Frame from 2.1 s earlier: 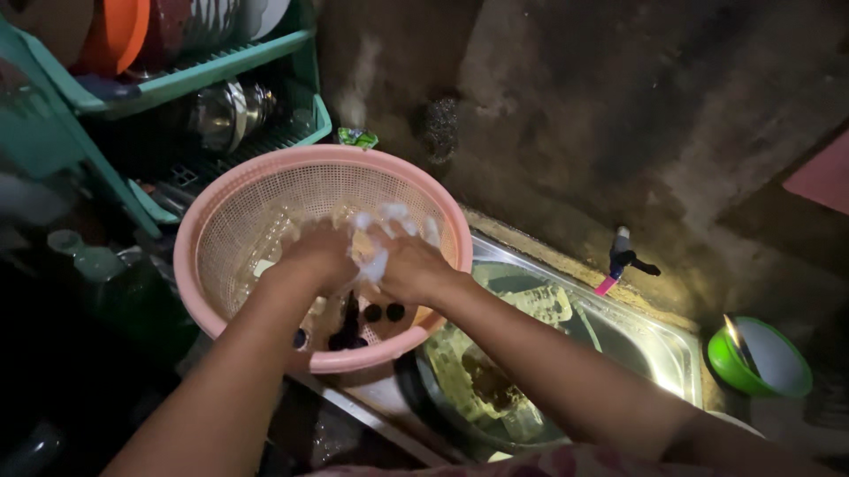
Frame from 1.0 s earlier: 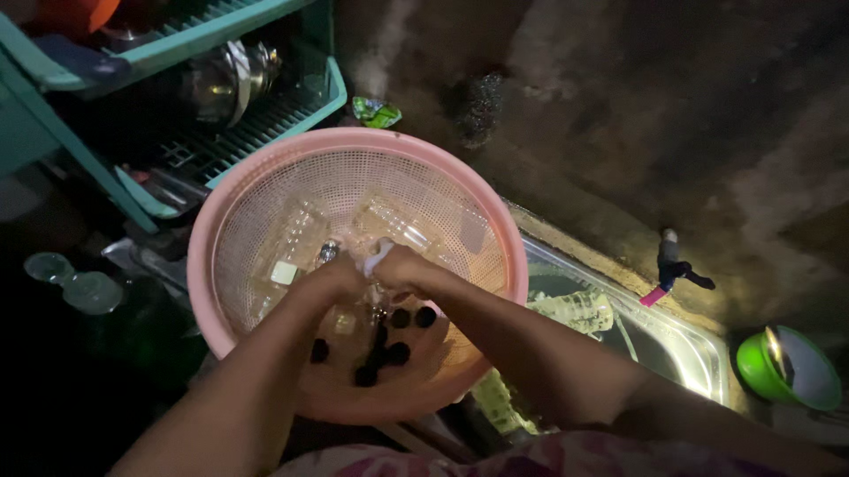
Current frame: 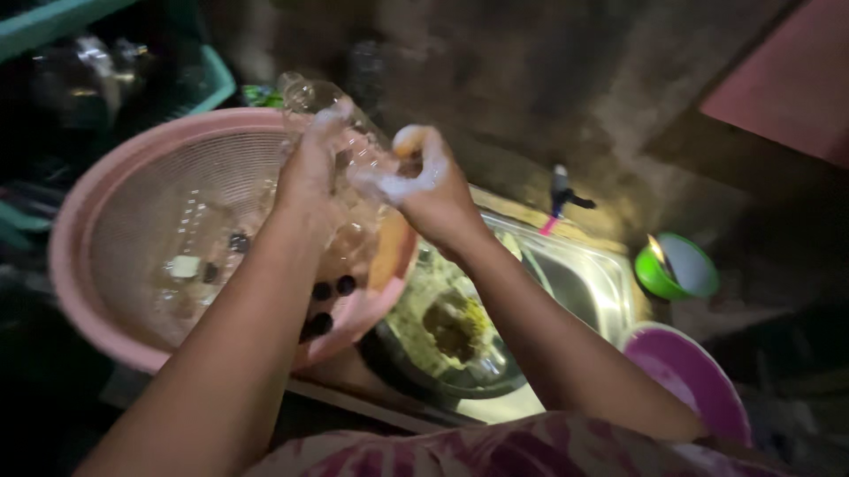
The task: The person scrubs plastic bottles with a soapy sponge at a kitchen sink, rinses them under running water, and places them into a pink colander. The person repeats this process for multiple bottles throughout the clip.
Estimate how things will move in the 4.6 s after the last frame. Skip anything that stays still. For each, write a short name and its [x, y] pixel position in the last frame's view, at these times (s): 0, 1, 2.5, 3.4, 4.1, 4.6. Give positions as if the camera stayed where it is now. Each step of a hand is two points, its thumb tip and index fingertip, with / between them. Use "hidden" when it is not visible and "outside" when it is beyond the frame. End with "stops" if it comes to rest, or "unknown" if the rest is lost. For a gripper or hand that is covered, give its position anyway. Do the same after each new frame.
soapy yellow-green sponge: [454, 327] [544, 241] [510, 168] [475, 126] [471, 136] [445, 135]
clear ribbed plastic bottle with label: [340, 143] [416, 216] [476, 254] [434, 251] [422, 259] [411, 244]
left hand: [337, 110]/[347, 115] [426, 195]/[408, 195] [490, 244]/[451, 223] [479, 243]/[395, 208] [461, 229]/[421, 192] [441, 208]/[377, 172]
right hand: [373, 174]/[402, 153] [529, 214]/[509, 196] [448, 153]/[441, 147] [427, 116]/[420, 95] [395, 116]/[393, 106] [396, 99]/[383, 87]

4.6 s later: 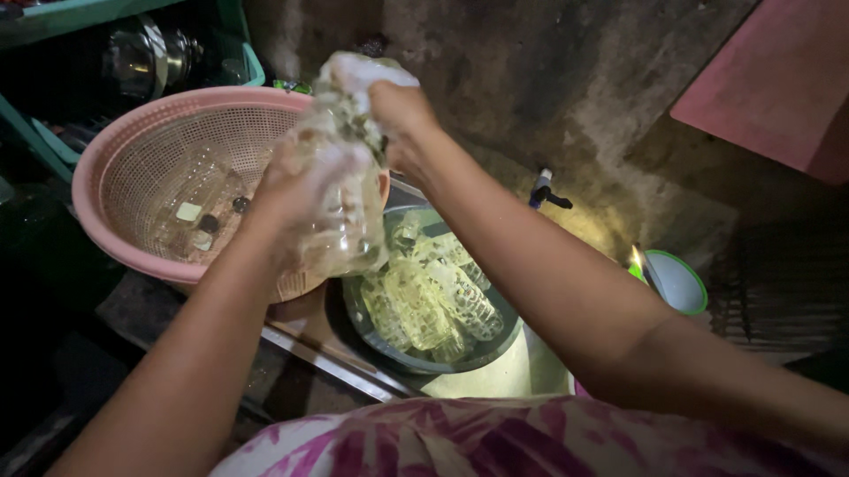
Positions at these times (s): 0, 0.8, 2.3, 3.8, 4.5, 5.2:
soapy yellow-green sponge: [356, 93] [344, 122] [306, 177] [389, 153] [391, 228] [412, 178]
clear ribbed plastic bottle with label: [340, 196] [318, 191] [292, 196] [403, 253] [395, 296] [384, 304]
left hand: [356, 157]/[322, 137] [278, 122]/[326, 140] [270, 151]/[319, 137] [401, 245]/[375, 190] [391, 294]/[374, 267] [379, 211]/[388, 203]
right hand: [343, 80]/[336, 72] [314, 121]/[316, 103] [301, 203]/[302, 142] [378, 171]/[376, 152] [389, 234]/[385, 215] [415, 155]/[404, 165]

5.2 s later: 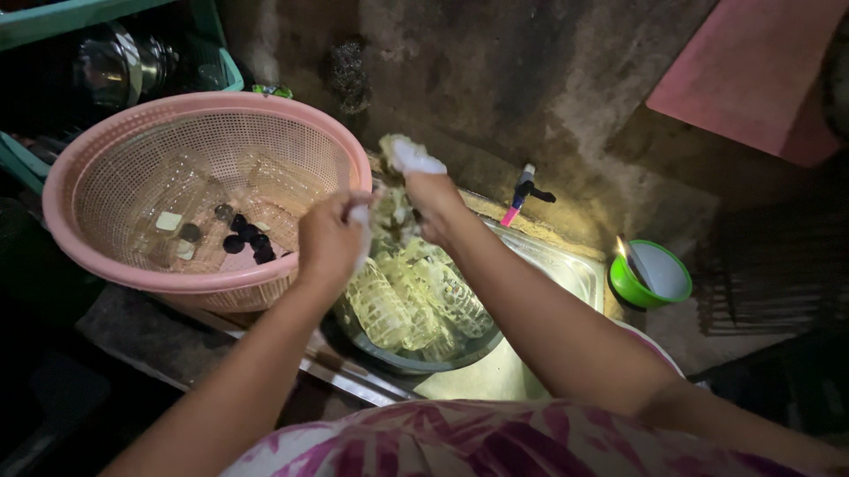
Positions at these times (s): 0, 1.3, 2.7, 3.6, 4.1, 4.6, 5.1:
soapy yellow-green sponge: [395, 179] [259, 204] [236, 231] [264, 92] [349, 127] [342, 133] [398, 228]
clear ribbed plastic bottle with white sticker: [174, 209] [158, 196] [195, 232] [221, 148] [308, 202] [301, 225] [307, 194]
left hand: [361, 214]/[371, 206] [160, 169]/[172, 182] [215, 213]/[216, 227] [216, 115]/[254, 130] [304, 168]/[331, 177] [313, 202]/[310, 171] [239, 139]/[257, 140]
right hand: [397, 156]/[387, 165] [252, 164]/[247, 183] [229, 211]/[212, 219] [243, 81]/[247, 84] [319, 116]/[326, 109] [315, 132]/[323, 123] [370, 172]/[368, 181]

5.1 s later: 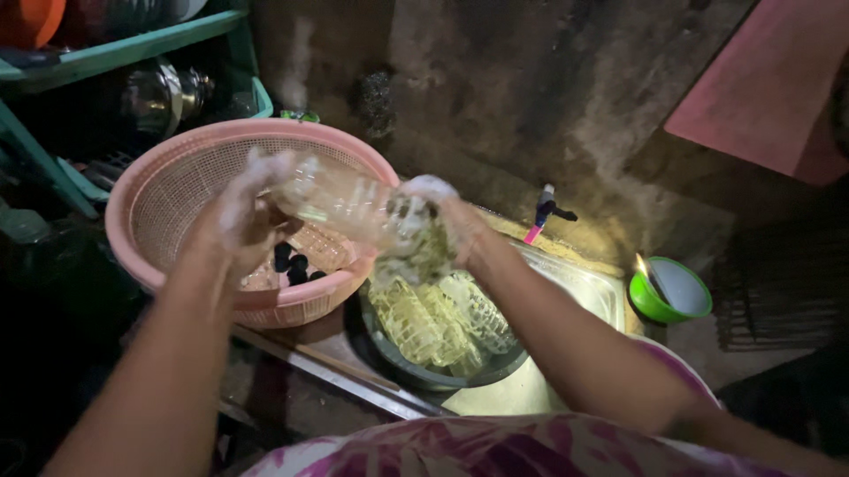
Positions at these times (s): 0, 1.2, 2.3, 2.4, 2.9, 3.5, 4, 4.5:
soapy yellow-green sponge: [424, 241] [356, 197] [375, 204] [367, 200] [359, 191] [326, 206] [319, 211] hidden
clear ribbed plastic bottle with white sticker: [348, 205] [361, 293] [391, 296] [385, 302] [377, 298] [355, 295] [365, 304] hidden
left hand: [285, 155]/[297, 158] [341, 218]/[371, 239] [381, 241]/[392, 229] [401, 251]/[380, 227] [396, 245]/[393, 230] [317, 199]/[351, 207] [313, 203]/[347, 202] [380, 229]/[364, 208]
right hand: [400, 188]/[397, 197] [332, 186]/[342, 181] [351, 203]/[337, 186] [348, 206]/[343, 183] [342, 194]/[340, 171] [308, 215]/[321, 178] [310, 255]/[303, 189] [336, 195]/[331, 169]

